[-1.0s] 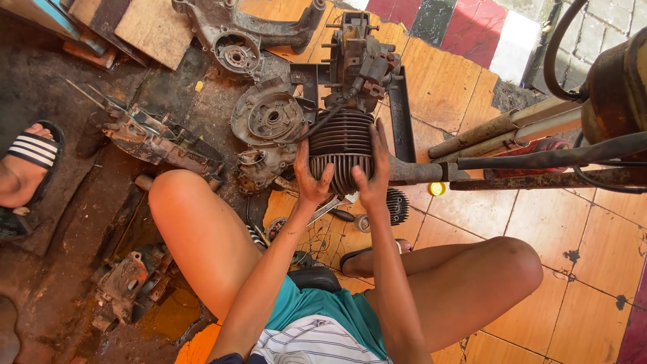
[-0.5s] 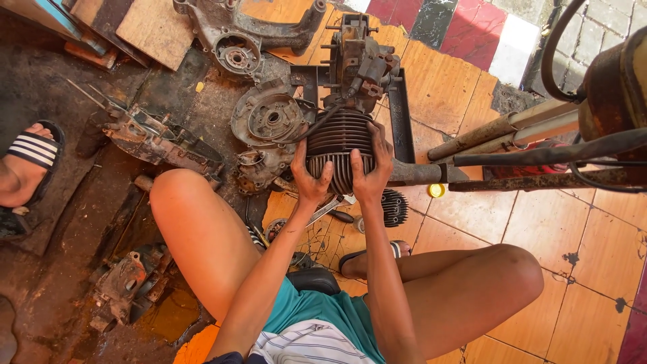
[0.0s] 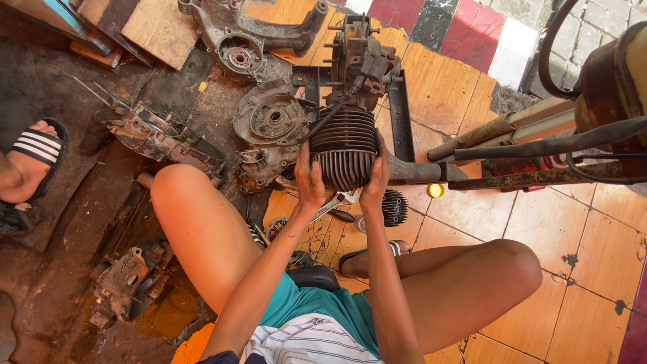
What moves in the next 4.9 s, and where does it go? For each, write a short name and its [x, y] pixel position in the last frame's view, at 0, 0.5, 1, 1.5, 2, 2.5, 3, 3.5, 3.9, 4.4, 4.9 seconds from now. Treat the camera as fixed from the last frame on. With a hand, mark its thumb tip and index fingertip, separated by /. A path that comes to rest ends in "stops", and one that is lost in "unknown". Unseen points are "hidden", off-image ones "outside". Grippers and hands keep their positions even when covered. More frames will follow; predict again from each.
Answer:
small round jar: [362, 224] [362, 224] [362, 224] [362, 224] [361, 221] [347, 214] [310, 206] [303, 203] [307, 203] [305, 201] [334, 225]
small black-handled tool: [342, 215] [342, 215] [342, 215] [342, 215] [342, 215] [342, 215] [342, 215] [342, 215] [342, 215] [335, 218] [357, 225]
left hand: [313, 163]/[305, 131] [352, 180]/[309, 129] [352, 184]/[308, 132] [337, 185]/[304, 143] [317, 175]/[304, 152] [312, 216]/[298, 218] [310, 221]/[315, 193] [308, 220]/[308, 188] [308, 220]/[309, 188] [308, 215]/[309, 189] [331, 235]/[335, 213]
right hand: [381, 160]/[379, 132] [380, 158]/[380, 133] [364, 172]/[378, 142] [419, 210]/[399, 208] [353, 228]/[371, 211] [344, 221]/[356, 205] [324, 204]/[330, 197] [273, 251]/[278, 253] [268, 240]/[271, 240] [333, 216]/[337, 216] [371, 225]/[369, 223]

